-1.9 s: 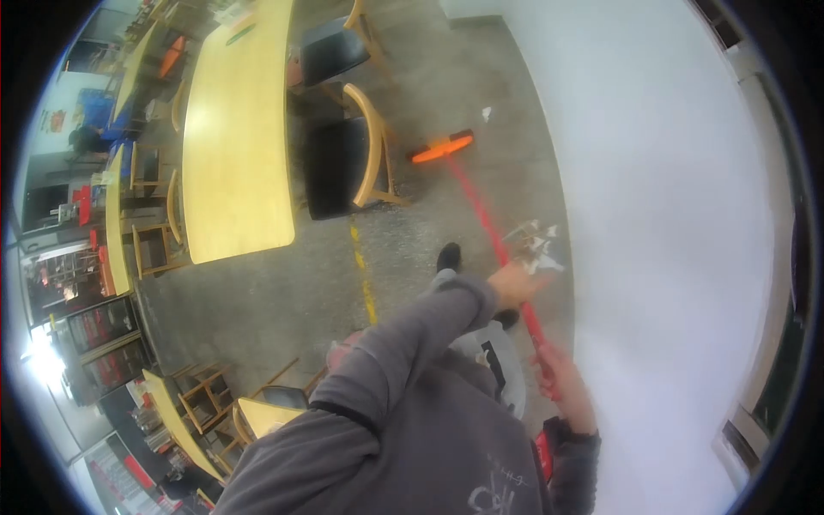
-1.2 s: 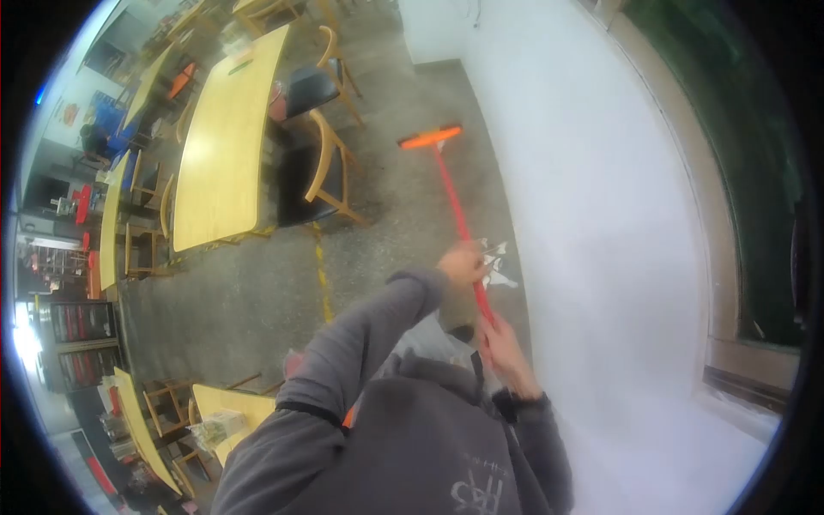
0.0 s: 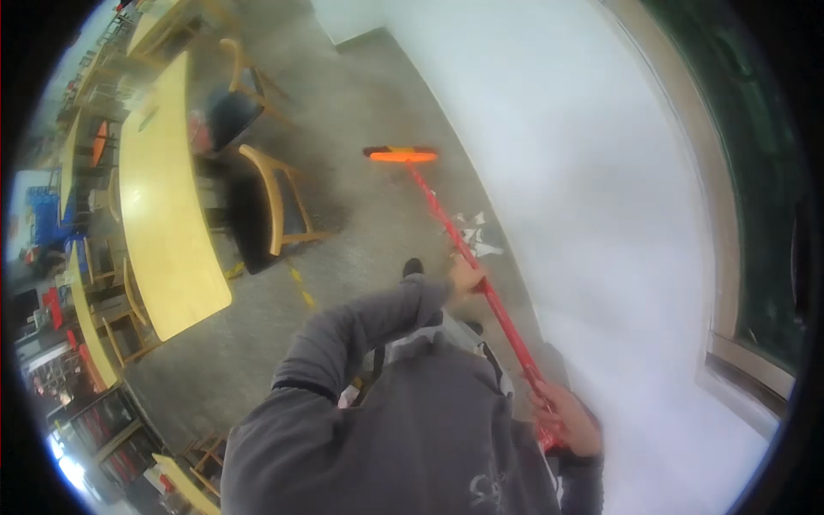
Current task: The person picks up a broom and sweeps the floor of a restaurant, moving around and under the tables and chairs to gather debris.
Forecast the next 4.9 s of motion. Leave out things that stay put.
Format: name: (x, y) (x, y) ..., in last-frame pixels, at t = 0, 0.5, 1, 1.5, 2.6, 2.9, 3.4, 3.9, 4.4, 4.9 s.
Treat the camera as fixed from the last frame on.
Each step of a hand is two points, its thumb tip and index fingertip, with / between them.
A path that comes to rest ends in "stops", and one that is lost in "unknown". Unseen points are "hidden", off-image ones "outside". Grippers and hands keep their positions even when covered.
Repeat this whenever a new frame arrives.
broom with red handle and orange head: (463, 250) (504, 320) (549, 407) (421, 494) (269, 419) (299, 396) (316, 399) (241, 367) (223, 362) (223, 384)
left hand: (488, 270)/(473, 267) (516, 319)/(509, 324) (552, 354)/(545, 364) (418, 433)/(422, 444) (309, 443)/(313, 432) (350, 451)/(355, 442) (385, 476)/(385, 470) (275, 407)/(283, 404) (239, 406)/(245, 402) (246, 437)/(253, 435)
right hand: (543, 386)/(528, 376) (568, 427)/(559, 428) (609, 482)/(605, 488) outside (290, 439)/(301, 436) (305, 378)/(318, 375) (342, 387)/(354, 381) (247, 353)/(256, 352) (225, 337)/(233, 338) (233, 373)/(241, 377)

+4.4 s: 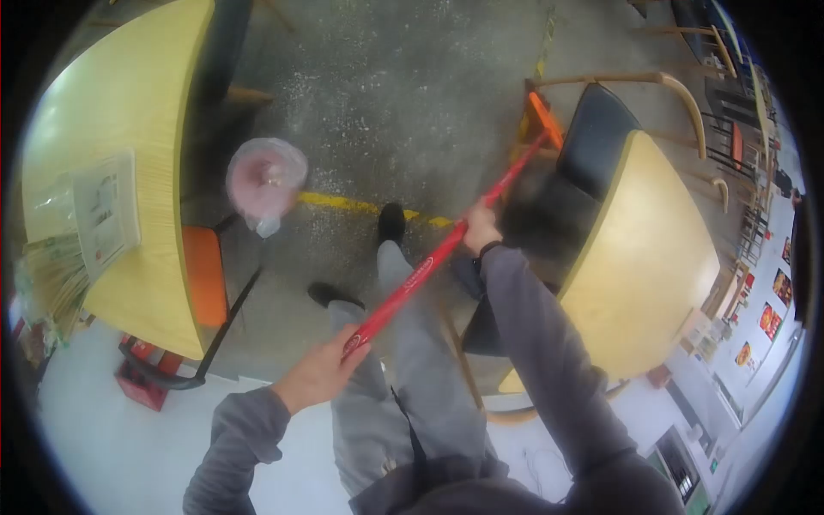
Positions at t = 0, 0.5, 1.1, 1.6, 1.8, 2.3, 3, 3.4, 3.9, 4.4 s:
broom with red handle and orange head: (463, 229) (431, 209) (511, 73) outside (602, 5) outside outside outside outside outside
left hand: (366, 352)/(361, 332) (305, 440)/(292, 409) (274, 431)/(259, 386) outside unknown
right hand: (484, 194)/(467, 207) (424, 203)/(405, 222) (475, 93)/(450, 117) (547, 12)/(525, 12) (570, 17)/(553, 11) outside outside outside outside outside

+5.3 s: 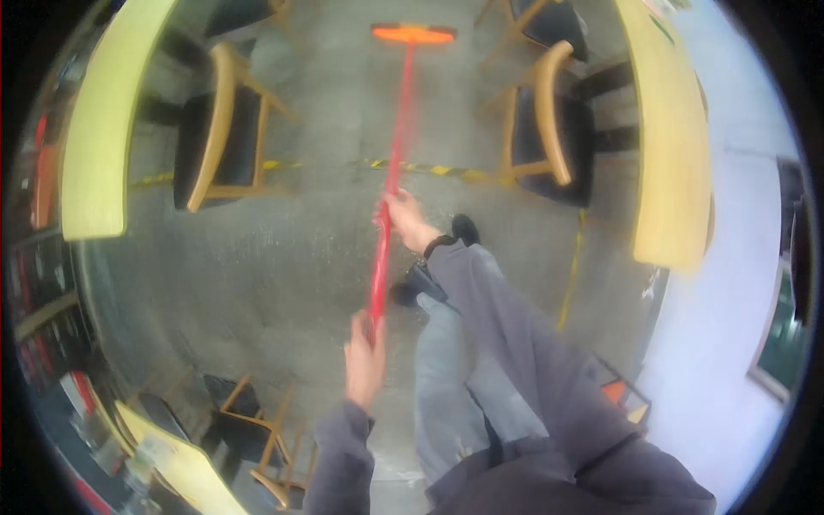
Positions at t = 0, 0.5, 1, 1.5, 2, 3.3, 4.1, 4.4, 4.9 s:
broom with red handle and orange head: (393, 174) (479, 187) (564, 286) (555, 309) (472, 247) (487, 254) (492, 257) (502, 283) (493, 288)
left hand: (380, 322)/(369, 314) (437, 344)/(428, 345) (545, 325)/(525, 328) (569, 327)/(562, 333) (457, 238)/(460, 248) (479, 247)/(484, 266) (508, 260)/(516, 280) (550, 314)/(557, 337) (472, 272)/(462, 285)
right hand: (386, 189)/(384, 197) (491, 264)/(472, 268) (622, 380)/(609, 387) (639, 426)/(633, 420) (564, 335)/(543, 335) (568, 367)/(553, 354) (601, 373)/(589, 381) (625, 411)/(610, 423) (575, 368)/(570, 380)

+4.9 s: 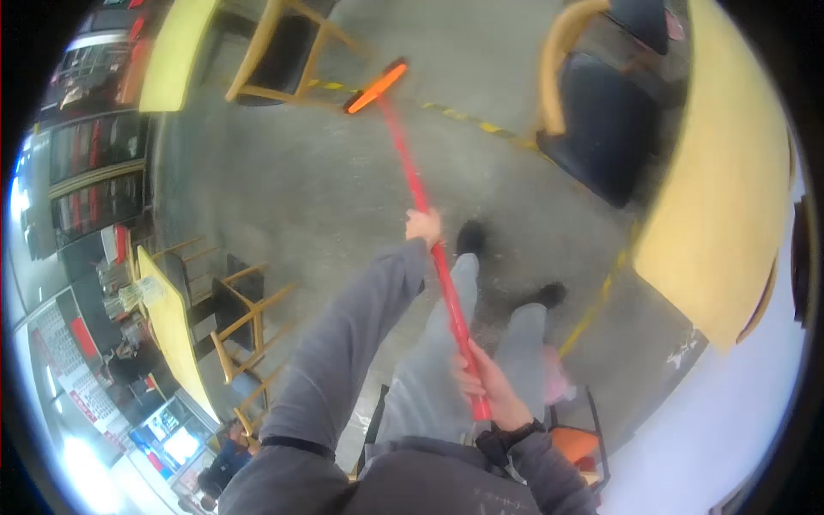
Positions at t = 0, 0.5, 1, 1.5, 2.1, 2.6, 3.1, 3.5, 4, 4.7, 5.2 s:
broom with red handle and orange head: (427, 219) (552, 321) (526, 290) (437, 260) (599, 340) (650, 374) (572, 362) (566, 362) (681, 374) (696, 392) (616, 428)
left hand: (432, 207)/(423, 218) (571, 352)/(555, 351) (561, 333)/(549, 336) (446, 251)/(439, 257) (597, 329)/(577, 329) (673, 405)/(663, 404) (571, 345)/(557, 347) (550, 329)/(537, 335) (679, 361)/(665, 364) (714, 401)/(710, 401) (592, 400)/(588, 397)
right hand: (473, 350)/(457, 358) (612, 457)/(608, 458) (604, 440)/(600, 443) (506, 370)/(498, 377) (655, 422)/(645, 425) (693, 480)/(690, 475) (638, 432)/(631, 429) (628, 426)/(618, 428) (715, 417)/(710, 417) (733, 453)/(733, 448) (655, 460)/(654, 453)

